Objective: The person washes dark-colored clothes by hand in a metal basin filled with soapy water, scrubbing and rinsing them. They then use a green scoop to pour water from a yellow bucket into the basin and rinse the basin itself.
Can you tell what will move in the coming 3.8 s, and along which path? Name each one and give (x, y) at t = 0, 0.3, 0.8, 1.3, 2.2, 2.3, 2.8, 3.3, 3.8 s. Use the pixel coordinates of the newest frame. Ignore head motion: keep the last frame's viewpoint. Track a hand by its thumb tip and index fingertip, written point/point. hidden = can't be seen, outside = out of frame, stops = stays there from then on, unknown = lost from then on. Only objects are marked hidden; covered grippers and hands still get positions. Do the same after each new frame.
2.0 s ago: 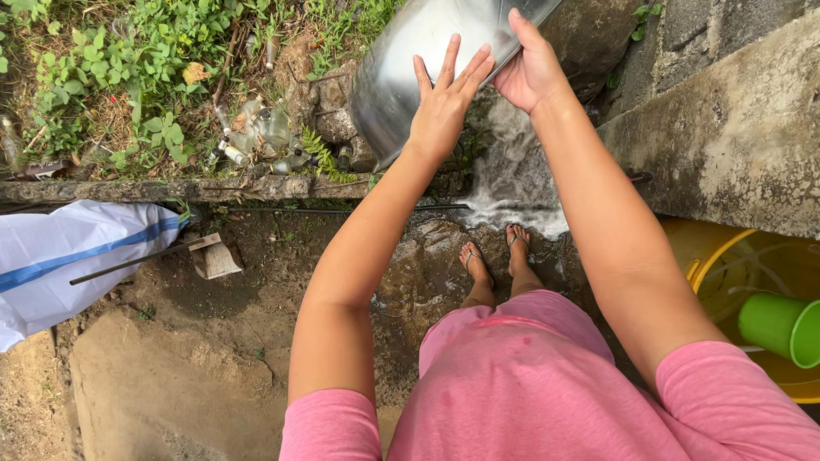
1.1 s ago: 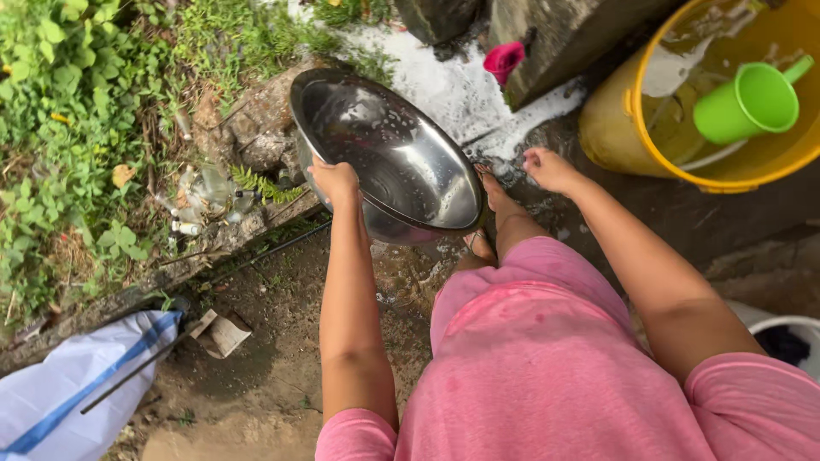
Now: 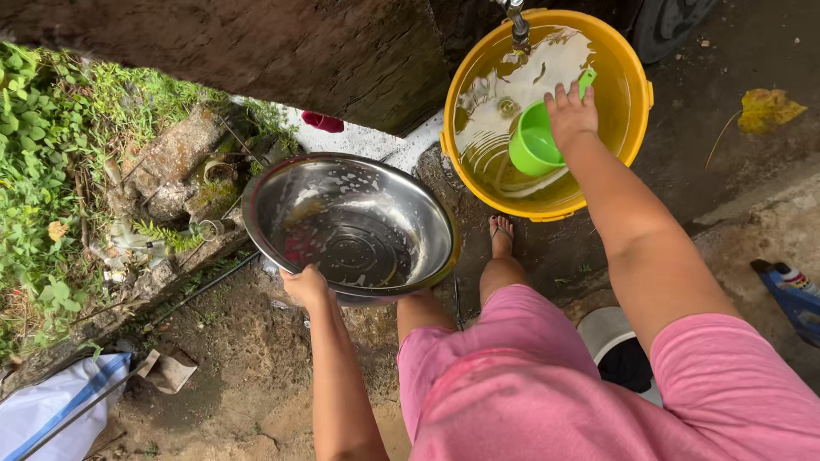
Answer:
stainless steel basin: (351, 225) (375, 227) (376, 227) (370, 222) (337, 241) (332, 251) (321, 244) (331, 229) (325, 249)
green plastic water scoop: (543, 137) (546, 142) (552, 169) (540, 115) (382, 187) (451, 156) (520, 148) (332, 236) (559, 147)
left hand: (315, 265)/(289, 251) (339, 271)/(316, 259) (347, 272)/(326, 261) (340, 268)/(316, 257) (308, 282)/(287, 272) (302, 290)/(279, 282) (298, 298)/(273, 289) (305, 277)/(282, 267) (296, 294)/(270, 284)
right hand: (558, 118)/(548, 89) (571, 114)/(568, 88) (557, 136)/(557, 126) (540, 150)/(550, 108) (411, 236)/(404, 198) (464, 200)/(474, 159) (529, 181)/(552, 146) (381, 275)/(341, 250) (556, 195)/(573, 155)

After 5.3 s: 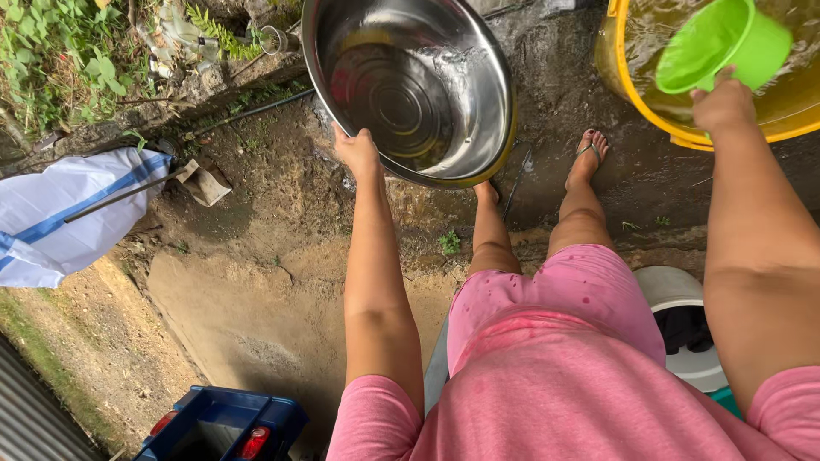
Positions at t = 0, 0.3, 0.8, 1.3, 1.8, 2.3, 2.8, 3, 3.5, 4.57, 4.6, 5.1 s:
stainless steel basin: (409, 79) (416, 73) (406, 72) (398, 86) (389, 72) (374, 116) (310, 92) (312, 87) (362, 83) (314, 76) (313, 77) (331, 61)
green plastic water scoop: (724, 47) (623, 40) (507, 61) (767, 54) (546, 89) (361, 38) (509, 112) (524, 117) (673, 60) outside stops
left hand: (365, 131)/(340, 110) (374, 118)/(340, 94) (374, 116)/(348, 91) (364, 133)/(342, 103) (360, 115)/(333, 85) (341, 113)/(316, 78) (308, 134)/(298, 87) (311, 129)/(306, 85) (331, 113)/(348, 71) (221, 65)/(234, 66) (219, 64)/(235, 65) outside
right hand: (699, 90)/(735, 65) (596, 114)/(631, 79) (520, 143)/(534, 100) (719, 114)/(761, 68) (551, 152)/(568, 116) (371, 119)/(378, 75) (502, 161)/(507, 154) (517, 171)/(522, 167) (598, 108)/(623, 108) (276, 70)/(311, 53) (264, 61)/(300, 43) outside

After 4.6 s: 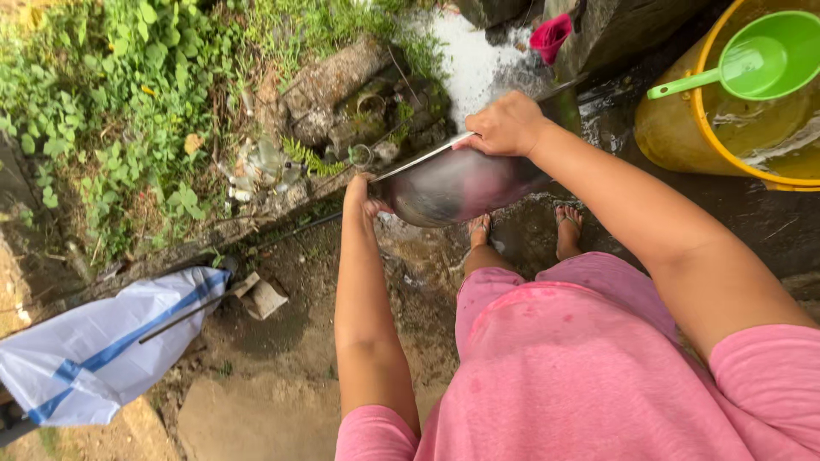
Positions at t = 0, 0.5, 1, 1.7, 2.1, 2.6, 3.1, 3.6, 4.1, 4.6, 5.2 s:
stainless steel basin: (464, 165) (486, 152) (593, 223) outside outside outside outside outside outside outside outside
left hand: (366, 166)/(369, 169) (368, 108)/(377, 110) (534, 137)/(519, 151) outside outside outside unknown
right hand: (455, 148)/(482, 133) (455, 92)/(489, 99) (636, 204)/(659, 217) outside outside unknown

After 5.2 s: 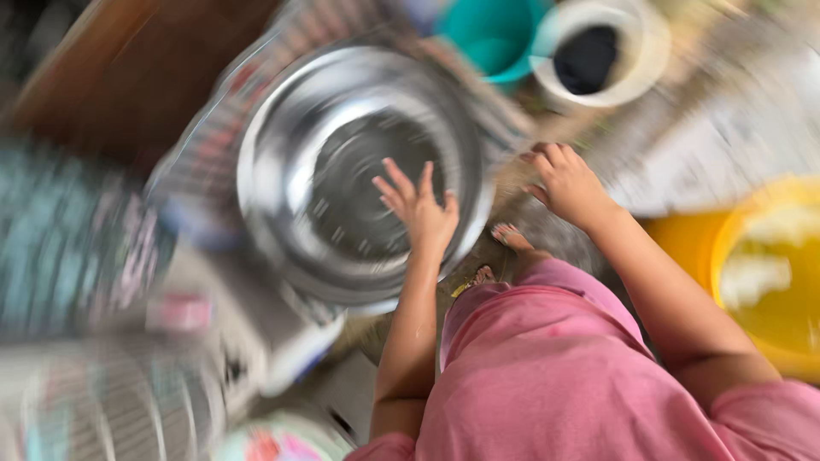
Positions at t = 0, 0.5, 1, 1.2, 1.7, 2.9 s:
green plastic water scoop: outside outside outside outside outside (771, 257)
left hand: (448, 194)/(429, 163) (641, 214)/(666, 182) (787, 240)/outside (794, 225)/outside (785, 218)/(813, 209) (742, 230)/(756, 211)
right hand: (527, 189)/(526, 155) (700, 298)/(743, 283) outside outside outside (759, 275)/(783, 287)

